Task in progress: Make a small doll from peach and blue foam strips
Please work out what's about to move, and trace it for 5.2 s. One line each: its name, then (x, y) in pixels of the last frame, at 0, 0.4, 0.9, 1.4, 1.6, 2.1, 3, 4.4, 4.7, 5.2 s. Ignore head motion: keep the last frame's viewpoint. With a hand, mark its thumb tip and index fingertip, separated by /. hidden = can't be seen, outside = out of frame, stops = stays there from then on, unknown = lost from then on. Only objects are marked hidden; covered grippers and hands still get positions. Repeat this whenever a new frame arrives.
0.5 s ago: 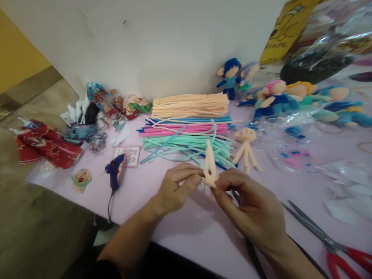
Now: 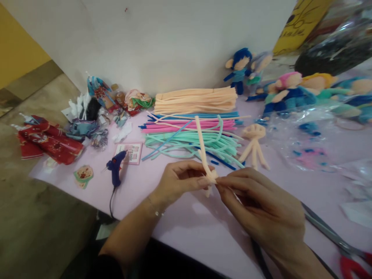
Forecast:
peach strip doll figure: (210, 177) (209, 176) (208, 182) (210, 184) (211, 181) (214, 187) (206, 179) (208, 187) (215, 186) (215, 186)
left hand: (213, 182)/(211, 170) (209, 176)/(203, 171) (206, 181)/(202, 177) (212, 185)/(202, 182) (212, 183)/(204, 181) (214, 186)/(209, 186) (206, 173)/(201, 174) (210, 172)/(201, 179) (214, 179)/(205, 177) (213, 185)/(205, 182)
right hand: (218, 177)/(213, 184) (216, 179)/(212, 183) (216, 178)/(208, 177) (219, 174)/(217, 182) (218, 174)/(213, 178) (219, 177)/(207, 175) (219, 177)/(207, 173) (202, 186)/(212, 196) (203, 185)/(214, 194) (214, 183)/(214, 192)

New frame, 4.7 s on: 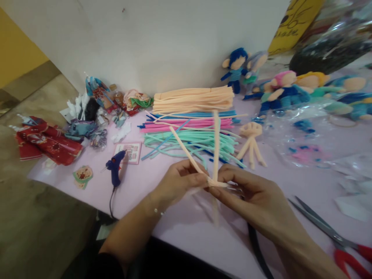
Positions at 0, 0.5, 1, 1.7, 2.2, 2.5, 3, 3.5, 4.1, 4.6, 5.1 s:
left hand: (212, 176)/(203, 174) (211, 182)/(203, 180) (213, 188)/(208, 186) (222, 197)/(202, 187) (222, 200)/(203, 185) (218, 192)/(202, 185) (220, 190)/(201, 185) (217, 184)/(200, 182) (216, 177)/(201, 176) (215, 181)/(204, 180) (211, 176)/(199, 180)
right hand: (201, 182)/(212, 191) (212, 180)/(212, 189) (212, 182)/(217, 195) (214, 181)/(218, 197) (210, 181)/(218, 196) (212, 181)/(216, 192) (208, 181)/(216, 194) (209, 184)/(213, 191) (210, 181)/(201, 187) (207, 181)/(207, 182) (209, 183)/(206, 187)

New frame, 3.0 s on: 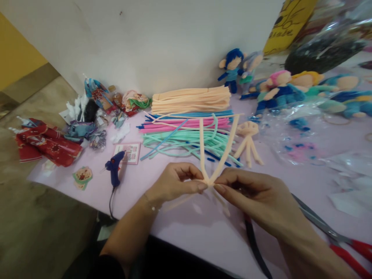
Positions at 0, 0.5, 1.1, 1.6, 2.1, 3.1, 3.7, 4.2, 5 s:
peach strip doll figure: (209, 184) (207, 180) (207, 175) (208, 178) (206, 179) (209, 188) (208, 181) (204, 177) (206, 181)
left hand: (216, 188)/(198, 184) (213, 183)/(198, 181) (212, 176)/(198, 175) (211, 179)/(201, 178) (208, 175)/(196, 179) (210, 195)/(201, 183) (205, 185)/(199, 179) (204, 177)/(195, 175) (236, 218)/(218, 165)
right hand: (205, 180)/(213, 192) (206, 182)/(210, 190) (206, 179)/(198, 186) (204, 180)/(204, 181) (206, 182)/(204, 186) (201, 188)/(195, 174) (201, 185)/(201, 172) (188, 192)/(182, 176) (196, 184)/(199, 184)

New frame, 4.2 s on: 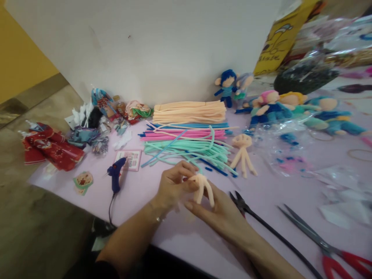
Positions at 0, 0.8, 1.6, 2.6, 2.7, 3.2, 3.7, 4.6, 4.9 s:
peach strip doll figure: (201, 184) (203, 189) (169, 166) (213, 183) (212, 184) (212, 183) (216, 192) (219, 184) (217, 183)
left hand: (200, 184)/(193, 182) (231, 224)/(214, 173) (177, 165)/(187, 178) (208, 187)/(204, 202) (209, 189)/(205, 199) (211, 186)/(204, 200) (216, 196)/(216, 205) (214, 192)/(210, 190) (212, 190)/(206, 189)
right hand: (186, 198)/(181, 183) (194, 191)/(197, 192) (207, 180)/(200, 170) (208, 185)/(196, 186) (207, 189)/(196, 190) (204, 187)/(198, 185) (207, 192)/(200, 193) (210, 186)/(206, 188) (208, 185)/(204, 185)

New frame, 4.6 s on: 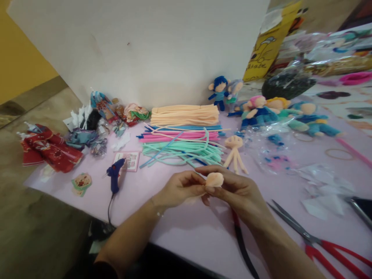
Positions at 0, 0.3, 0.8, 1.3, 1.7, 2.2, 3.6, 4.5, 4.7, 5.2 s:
peach strip doll figure: (213, 181) (211, 181) (213, 181) (179, 158) (158, 154) (158, 155) (173, 163) (190, 170) (186, 169) (198, 169)
dark blue strip: (208, 167) (208, 167) (208, 167) (208, 167) (208, 167) (208, 165) (221, 164) (205, 177) (204, 169) (205, 176)
left hand: (208, 188)/(205, 188) (206, 187)/(201, 187) (210, 186)/(206, 191) (181, 158)/(176, 162) (157, 145)/(156, 152) (157, 147)/(156, 152) (177, 154)/(173, 158) (198, 169)/(192, 170) (193, 166)/(188, 168) (202, 173)/(195, 174)
right hand: (204, 183)/(201, 185) (203, 183)/(199, 184) (201, 183)/(201, 183) (225, 164)/(223, 160) (255, 156)/(257, 158) (206, 166)/(205, 167) (220, 162)/(218, 163) (202, 178)/(193, 173) (207, 170)/(199, 168) (200, 174)/(199, 179)

